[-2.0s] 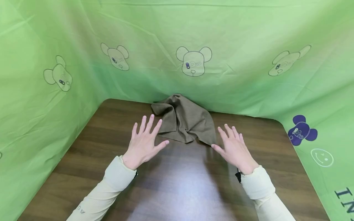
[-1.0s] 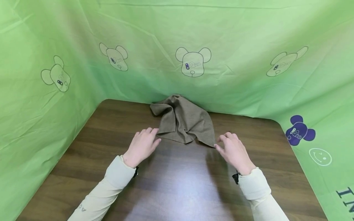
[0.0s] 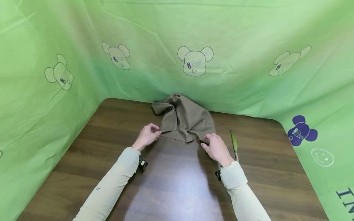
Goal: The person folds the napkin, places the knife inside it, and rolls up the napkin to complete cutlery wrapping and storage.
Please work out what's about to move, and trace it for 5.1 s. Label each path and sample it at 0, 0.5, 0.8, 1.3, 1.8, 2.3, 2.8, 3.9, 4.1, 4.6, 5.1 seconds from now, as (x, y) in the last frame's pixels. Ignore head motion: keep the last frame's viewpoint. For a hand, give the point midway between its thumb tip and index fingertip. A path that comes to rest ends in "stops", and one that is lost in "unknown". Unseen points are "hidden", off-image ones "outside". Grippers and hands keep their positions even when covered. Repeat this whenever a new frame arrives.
brown cloth napkin: (186, 118) (186, 119) (186, 119) (186, 121) (184, 124) (182, 124) (176, 144) (176, 155) stops
left hand: (164, 131) (167, 132) (167, 132) (165, 134) (161, 129) (151, 134) (132, 143) (145, 162) (145, 158) (155, 123) (153, 119)
right hand: (206, 143) (202, 145) (203, 145) (208, 142) (213, 142) (218, 148) (212, 164) (212, 166) (213, 160) (202, 150) (205, 138)

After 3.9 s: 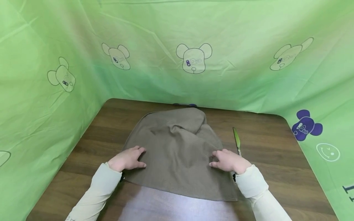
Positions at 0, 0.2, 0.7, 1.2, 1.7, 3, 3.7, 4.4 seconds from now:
left hand: (148, 160) (148, 157) (157, 122) (154, 118) (153, 116) (149, 125) (153, 123) (153, 134)
right hand: (215, 163) (216, 157) (204, 147) (207, 135) (206, 134) (216, 134) (217, 131) (213, 142)

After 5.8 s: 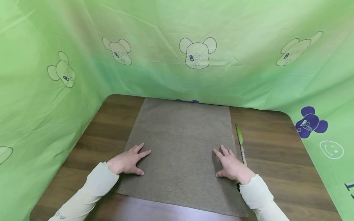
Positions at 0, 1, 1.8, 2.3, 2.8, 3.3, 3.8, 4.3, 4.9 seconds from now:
left hand: (149, 163) (148, 172) (141, 172) (117, 181) (117, 187) (120, 189) (119, 175) stops
right hand: (219, 165) (224, 175) (216, 160) (201, 131) stops

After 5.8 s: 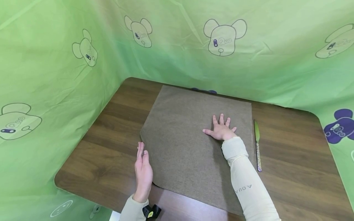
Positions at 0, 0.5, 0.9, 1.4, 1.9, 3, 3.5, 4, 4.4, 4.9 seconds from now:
brown cloth napkin: (197, 142) (198, 141) (198, 141) (199, 141) (201, 141) (206, 141) (206, 141) (208, 141) stops
left hand: (146, 147) (156, 142) (166, 136) (174, 127) (188, 119) (210, 110) (216, 106) (220, 104) (223, 102) (223, 102)

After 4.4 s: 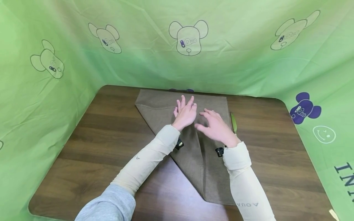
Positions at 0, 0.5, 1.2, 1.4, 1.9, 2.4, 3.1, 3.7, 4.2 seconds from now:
brown cloth napkin: (191, 139) (193, 138) (192, 137) (192, 137) (192, 137) (193, 136) (193, 136) (196, 133) (197, 132)
left hand: (198, 99) (198, 100) (191, 101) (184, 104) (172, 134) (171, 139) (172, 137) (174, 136) (178, 133)
right hand: (202, 119) (197, 114) (195, 112) (195, 111) (195, 112) (197, 110) (202, 106) (206, 102) (210, 98)

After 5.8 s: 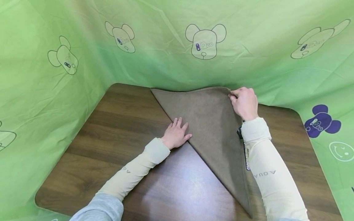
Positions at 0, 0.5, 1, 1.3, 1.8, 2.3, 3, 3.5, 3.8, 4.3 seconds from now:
right hand: (235, 93) (237, 95) (237, 99) (237, 102) (240, 104) (243, 98) (236, 110) (235, 113) (234, 115) (234, 117)

